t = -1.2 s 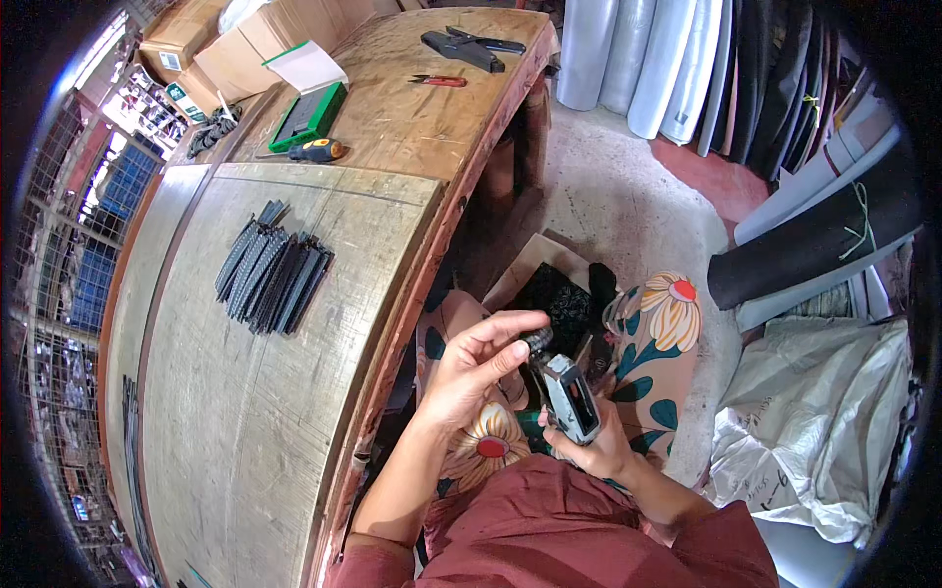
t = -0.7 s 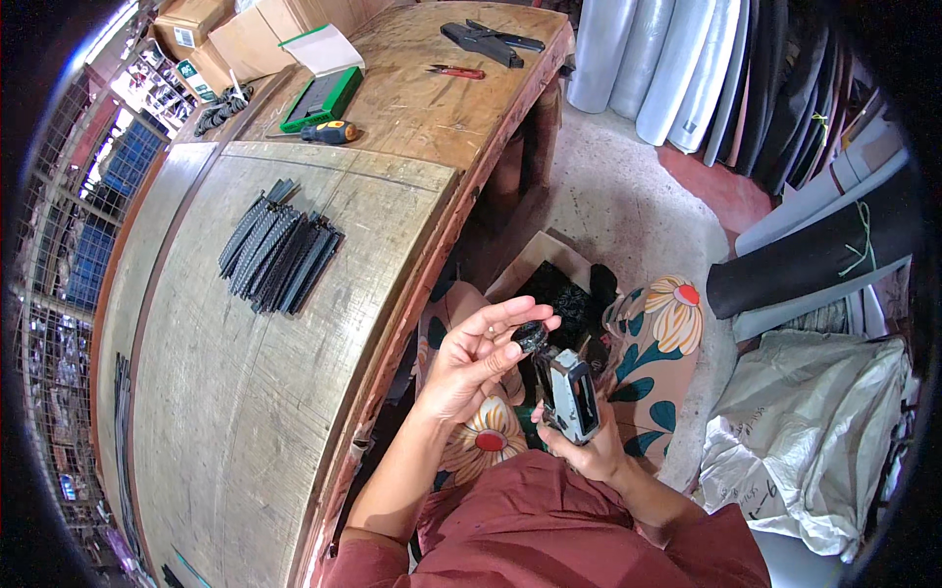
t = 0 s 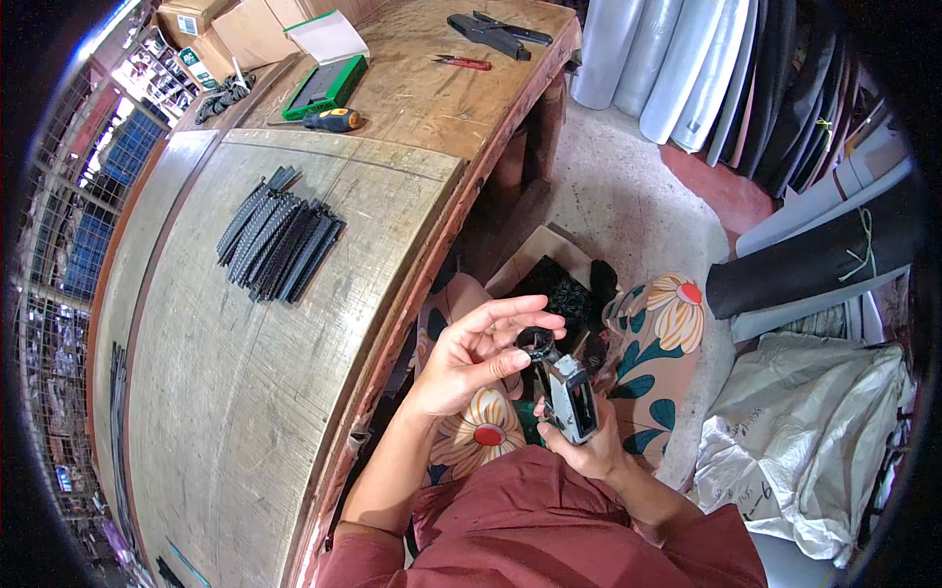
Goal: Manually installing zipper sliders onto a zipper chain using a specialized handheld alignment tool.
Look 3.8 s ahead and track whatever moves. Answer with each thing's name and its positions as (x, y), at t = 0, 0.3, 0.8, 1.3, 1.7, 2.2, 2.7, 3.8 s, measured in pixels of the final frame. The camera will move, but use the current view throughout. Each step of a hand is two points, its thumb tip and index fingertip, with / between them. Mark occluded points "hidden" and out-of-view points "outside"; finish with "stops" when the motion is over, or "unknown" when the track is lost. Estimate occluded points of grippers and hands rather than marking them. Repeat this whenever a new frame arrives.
gray metal handheld tool: (568, 397) (569, 397) (569, 399) (568, 396) (568, 392) (593, 372) (590, 374) (547, 373)
small black patterned strip loop: (534, 343) (535, 342) (536, 342) (539, 339) (541, 338) (565, 311) (563, 314) (508, 322)
right hand: (542, 430)/(547, 402) (545, 428)/(548, 403) (542, 430)/(549, 402) (542, 426)/(548, 399) (541, 419)/(548, 393) (553, 429)/(548, 391) (548, 439)/(545, 400) (527, 427)/(522, 415)

